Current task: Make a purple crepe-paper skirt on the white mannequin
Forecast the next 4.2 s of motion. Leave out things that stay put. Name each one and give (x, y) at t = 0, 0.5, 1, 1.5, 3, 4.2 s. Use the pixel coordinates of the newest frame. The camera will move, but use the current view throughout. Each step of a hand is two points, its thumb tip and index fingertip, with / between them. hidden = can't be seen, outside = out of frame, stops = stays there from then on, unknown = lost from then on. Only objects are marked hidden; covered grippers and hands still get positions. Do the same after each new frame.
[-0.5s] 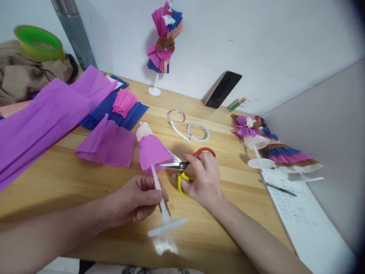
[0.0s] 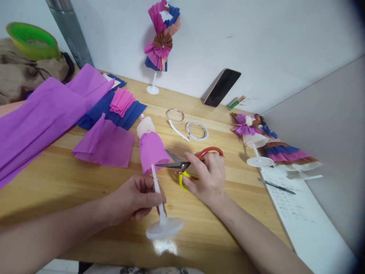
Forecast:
white mannequin with purple paper skirt: (153, 158) (151, 152) (157, 146) (157, 145) (165, 148) (168, 153)
scissors with yellow and red handles: (185, 165) (201, 180) (211, 183) (210, 185) (205, 182) (204, 183)
left hand: (167, 198)/(160, 207) (166, 191)/(157, 196) (159, 188)/(152, 192) (159, 185)/(151, 189) (154, 182)/(143, 187) (152, 184)/(141, 189)
right hand: (185, 168)/(182, 153) (195, 196)/(178, 170) (213, 200)/(184, 183) (218, 202)/(185, 186) (204, 196)/(181, 183) (200, 197)/(185, 188)

